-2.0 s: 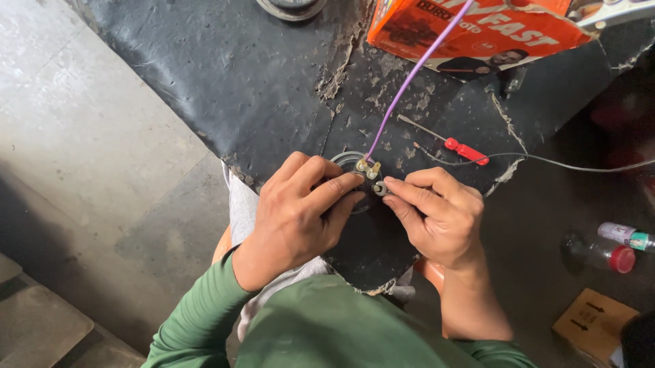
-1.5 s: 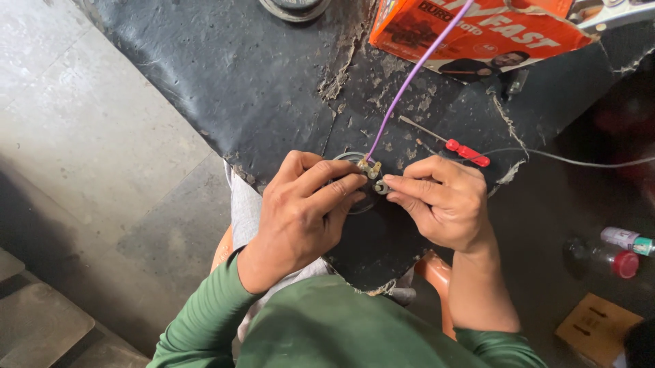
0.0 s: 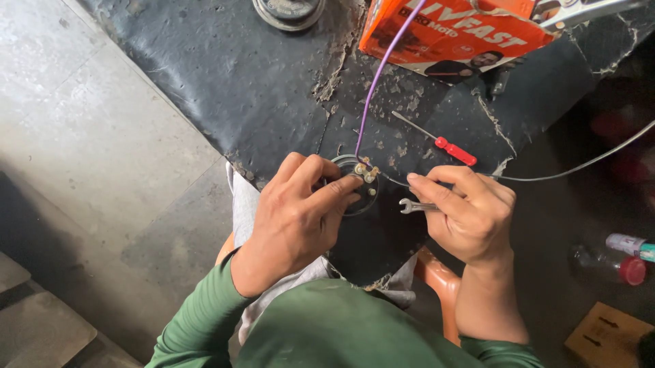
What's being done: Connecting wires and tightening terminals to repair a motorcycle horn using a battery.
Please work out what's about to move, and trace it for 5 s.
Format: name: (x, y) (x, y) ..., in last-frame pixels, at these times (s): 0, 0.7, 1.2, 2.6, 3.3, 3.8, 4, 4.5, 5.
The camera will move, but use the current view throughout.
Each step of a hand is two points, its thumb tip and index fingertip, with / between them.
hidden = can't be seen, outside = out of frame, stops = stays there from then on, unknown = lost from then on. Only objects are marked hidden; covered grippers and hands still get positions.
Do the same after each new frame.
small silver wrench: (420, 206) (427, 206) (458, 208) (401, 208) (412, 200) (396, 196) (390, 192) stops
grey wire: (542, 178) (547, 178) (540, 120) (515, 139) (516, 139) (515, 137) stops
left hand: (354, 198)/(359, 180) (352, 197)/(357, 180) (332, 151)/(332, 136) (394, 165)/(402, 157) (392, 167)/(401, 160) (390, 164)/(400, 157) stops
right hand: (418, 184)/(413, 176) (427, 183)/(421, 174) (453, 164)/(457, 150) (397, 214)/(410, 201) (406, 206)/(418, 193) (396, 201)/(406, 187) (392, 200)/(401, 185) (388, 201)/(398, 185) (386, 201)/(395, 184)

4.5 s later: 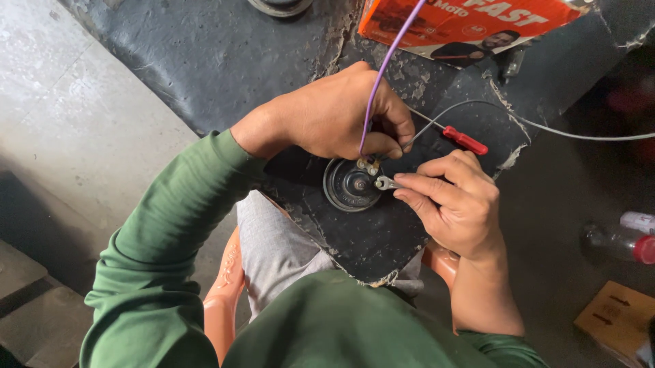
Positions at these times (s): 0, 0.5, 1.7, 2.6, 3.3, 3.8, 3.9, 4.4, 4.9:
round black motorcycle horn: (354, 182) (354, 182) (354, 182) (351, 184) (350, 185) (345, 204) (345, 207) (327, 203) (332, 199)
small silver wrench: (392, 184) (390, 184) (396, 184) (387, 188) (389, 187) (416, 160) (416, 154) (448, 177) (419, 192)
grey wire: (526, 122) (524, 121) (507, 148) (507, 148) (507, 148) (531, 138) (534, 145) (529, 137) (520, 148)
left hand: (391, 152)/(401, 148) (389, 154)/(399, 150) (322, 173)/(338, 119) (356, 220)/(346, 148) (354, 223)/(346, 150) (343, 240)/(353, 167) (342, 241)/(356, 169) (330, 237)/(329, 173) (340, 233)/(333, 165)
right hand: (392, 193)/(402, 177) (390, 194)/(398, 175) (395, 189)/(401, 173) (386, 193)/(389, 177) (392, 194)/(390, 176) (394, 158)/(405, 139) (393, 149)/(403, 132) (426, 171)/(445, 162) (396, 189)/(417, 177)

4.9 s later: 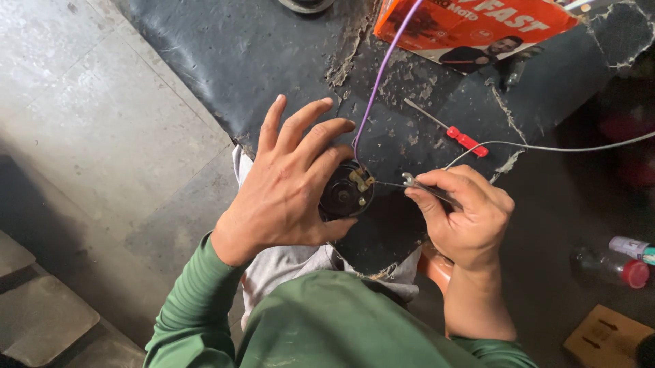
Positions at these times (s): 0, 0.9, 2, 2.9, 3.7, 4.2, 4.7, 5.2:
small silver wrench: (428, 188) (429, 189) (428, 189) (432, 182) (377, 191) (374, 192) (377, 194) (414, 174)
grey wire: (527, 146) (530, 149) (531, 149) (524, 131) stops
right hand: (405, 184)/(426, 174) (406, 182)/(429, 174) (407, 185)/(429, 177) (429, 188)/(442, 173) (381, 196)/(379, 180) (378, 196)/(377, 182) (378, 199)/(382, 185) (416, 165)/(420, 149)

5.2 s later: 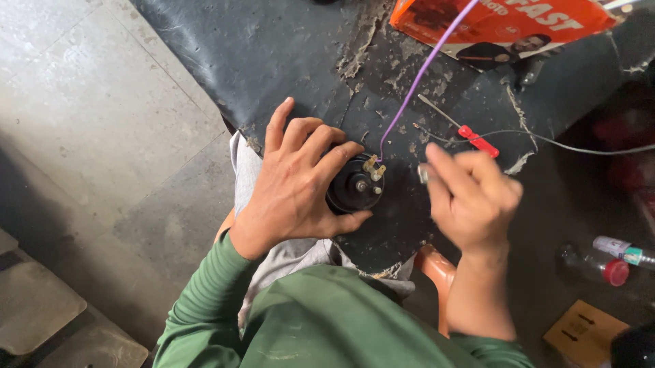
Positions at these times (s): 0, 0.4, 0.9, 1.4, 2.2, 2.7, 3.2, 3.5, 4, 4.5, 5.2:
small silver wrench: (424, 174) (418, 182) (406, 192) (408, 194) (408, 194) (408, 194) (411, 193) stops
grey wire: (540, 137) (543, 158) (533, 161) (533, 162) (534, 162) (534, 163) (537, 164) stops
right hand: (425, 165)/(432, 149) (427, 170)/(424, 166) (410, 177)/(409, 172) (407, 178)/(409, 174) (405, 177)/(409, 173) (408, 177)/(410, 173) (415, 176)/(414, 173) (407, 178)/(412, 174) (408, 176)/(413, 174) stops

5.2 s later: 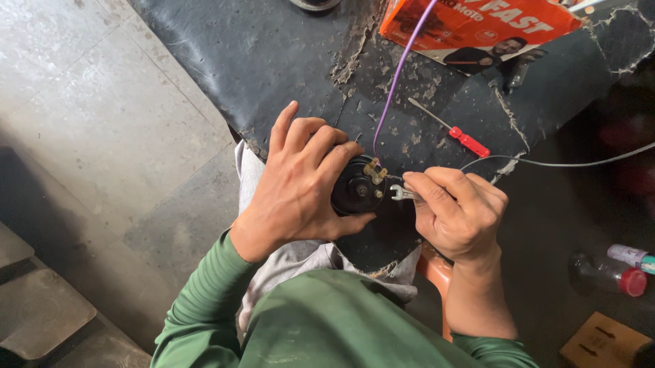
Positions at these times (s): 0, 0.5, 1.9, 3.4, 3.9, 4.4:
round black motorcycle horn: (358, 186) (356, 188) (365, 181) (404, 175) stops
small silver wrench: (407, 193) (451, 188) (500, 178) (547, 105) (547, 105) (525, 111)
grey wire: (532, 162) (560, 148) (560, 148) outside hidden hidden
purple wire: (396, 77) (396, 77) (396, 77) hidden hidden (560, 29)
silver battery clamp: (588, 4) (588, 4) (588, 4) outside outside (614, 14)
left hand: (364, 219)/(359, 150) (365, 218)/(351, 149) (352, 215)/(378, 152) unknown
right hand: (407, 176)/(411, 172) (426, 169)/(430, 161) (479, 156)/(485, 154) outside unknown

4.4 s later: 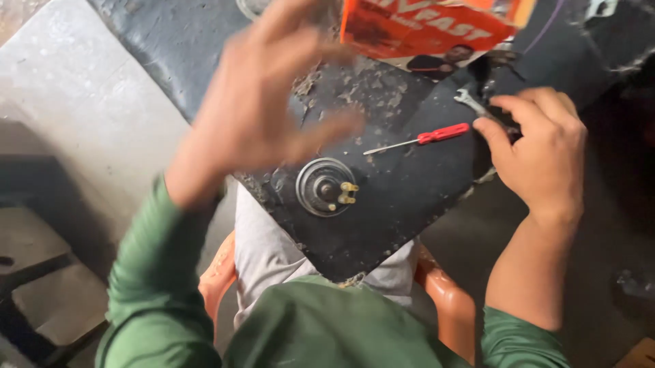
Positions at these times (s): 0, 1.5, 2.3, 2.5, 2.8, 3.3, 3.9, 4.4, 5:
round black motorcycle horn: (326, 187) (334, 257) (319, 244) (315, 244) (313, 243) (319, 226) (323, 221) (316, 224) (321, 213)
small silver wrench: (483, 111) (348, 294) (331, 301) (326, 305) (321, 312) (352, 285) (330, 246) (324, 255) (332, 244)
left hand: (335, 147)/(327, 85) (353, 288)/(344, 210) (357, 273)/(328, 193) (355, 268)/(321, 191) (354, 264)/(319, 194) (353, 252)/(324, 187) (338, 254)/(350, 181) (342, 256)/(343, 182) (348, 229)/(331, 174)
right hand: (487, 117)/(502, 107) (416, 243)/(428, 224) (401, 252)/(418, 241) (399, 256)/(415, 249) (395, 257)/(413, 253) (408, 241)/(429, 232) (384, 224)/(386, 212) (380, 230)/(385, 221) (379, 214)/(382, 207)

